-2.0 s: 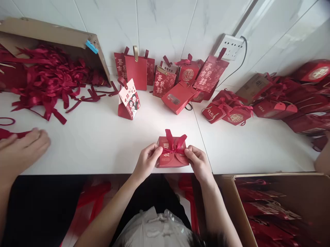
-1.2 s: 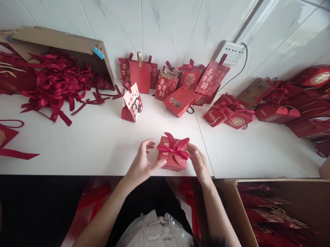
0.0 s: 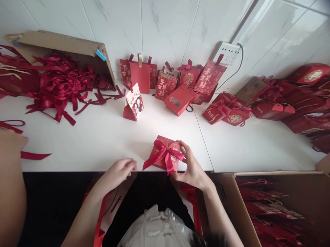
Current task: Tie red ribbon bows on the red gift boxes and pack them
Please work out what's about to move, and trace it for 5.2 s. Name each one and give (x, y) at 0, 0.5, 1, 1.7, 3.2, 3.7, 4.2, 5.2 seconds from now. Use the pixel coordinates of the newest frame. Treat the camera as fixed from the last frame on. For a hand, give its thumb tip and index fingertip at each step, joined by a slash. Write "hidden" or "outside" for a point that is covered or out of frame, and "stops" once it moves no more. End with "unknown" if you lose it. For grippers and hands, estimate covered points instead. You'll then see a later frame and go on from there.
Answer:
square red gift box with ribbon bow: (166, 154) (207, 176) outside outside (247, 243) hidden hidden hidden
red and white gift box with wedding couple picture: (134, 104) (134, 104) (134, 104) (134, 104) (134, 104) (134, 104) (131, 105) (164, 128)
left hand: (138, 159)/(135, 171) (197, 176)/(194, 181) outside (269, 225)/(255, 222) (266, 233)/(254, 232) (247, 201)/(249, 198) (127, 98)/(125, 97) (162, 117)/(157, 112)
right hand: (173, 172)/(179, 141) (204, 195)/(227, 166) outside outside outside/(253, 242) unknown

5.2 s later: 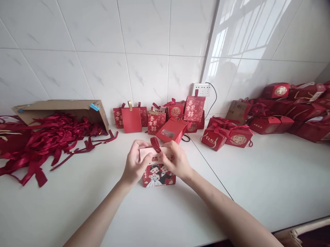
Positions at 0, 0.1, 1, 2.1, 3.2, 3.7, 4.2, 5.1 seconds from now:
red and white gift box with wedding couple picture: (159, 168) (159, 171) (157, 177) (157, 175) (158, 176) (163, 151) (162, 151) (159, 149)
left hand: (153, 153)/(147, 148) (153, 149)/(146, 149) (154, 156)/(159, 146) (156, 155)/(147, 137) (156, 155)/(153, 151) (164, 164)/(148, 142) (164, 165)/(145, 140) (144, 143)/(148, 143)
right hand: (162, 153)/(162, 151) (162, 154)/(162, 153) (161, 157)/(163, 156) (161, 155)/(163, 159) (161, 154)/(163, 157) (184, 135)/(184, 135) (181, 133)/(175, 134) (173, 136)/(165, 140)

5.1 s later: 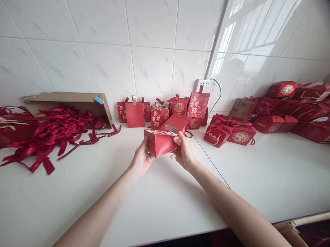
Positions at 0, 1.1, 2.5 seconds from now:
red and white gift box with wedding couple picture: (163, 143) (175, 141) hidden
left hand: (147, 136)/(152, 137) (157, 144)/(161, 143) (302, 244)/(287, 190)

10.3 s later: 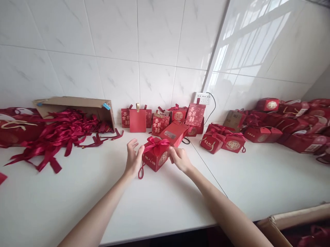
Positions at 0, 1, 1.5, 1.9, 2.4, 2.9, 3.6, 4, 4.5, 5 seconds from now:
red gift box with ribbon and cord handles: (156, 154) (164, 155) (160, 155) (160, 156) (168, 166) (169, 190) (179, 222) (191, 221) (189, 220) (190, 218)
left hand: (143, 145)/(138, 141) (162, 144)/(158, 137) (154, 146)/(146, 150) (139, 107)/(139, 111) (140, 105)/(143, 108) (135, 162)/(127, 168) (174, 218)/(150, 213) (185, 214)/(167, 226) (173, 222)/(161, 237) (173, 209)/(162, 224)
right hand: (167, 148)/(169, 160) (173, 150)/(178, 159) (177, 145)/(179, 152) (196, 113)/(193, 121) (200, 102)/(190, 107) (214, 157)/(227, 170) (194, 210)/(205, 205) (201, 198)/(211, 207) (211, 215)/(218, 221) (213, 205)/(220, 216)

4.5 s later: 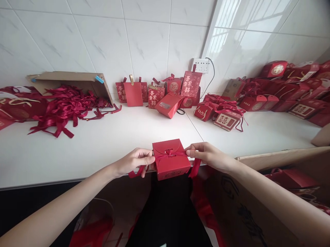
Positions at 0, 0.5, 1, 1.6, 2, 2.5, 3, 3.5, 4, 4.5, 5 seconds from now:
left hand: (158, 158)/(150, 168) (158, 151)/(151, 161) (152, 152)/(156, 146) (165, 139)/(167, 142) (169, 134)/(169, 137) (164, 133)/(161, 135) (160, 140)/(159, 142) (168, 140)/(165, 141) (167, 137)/(164, 141) (164, 136)/(160, 142) (152, 140)/(147, 145)
right hand: (185, 152)/(192, 158) (186, 145)/(191, 153) (171, 139)/(166, 145) (167, 142)/(166, 135) (168, 142)/(165, 143) (166, 143)/(171, 137) (167, 141)/(169, 139) (169, 138)/(170, 138) (173, 140)/(171, 142) (173, 141)/(172, 144) (178, 139)/(176, 143)

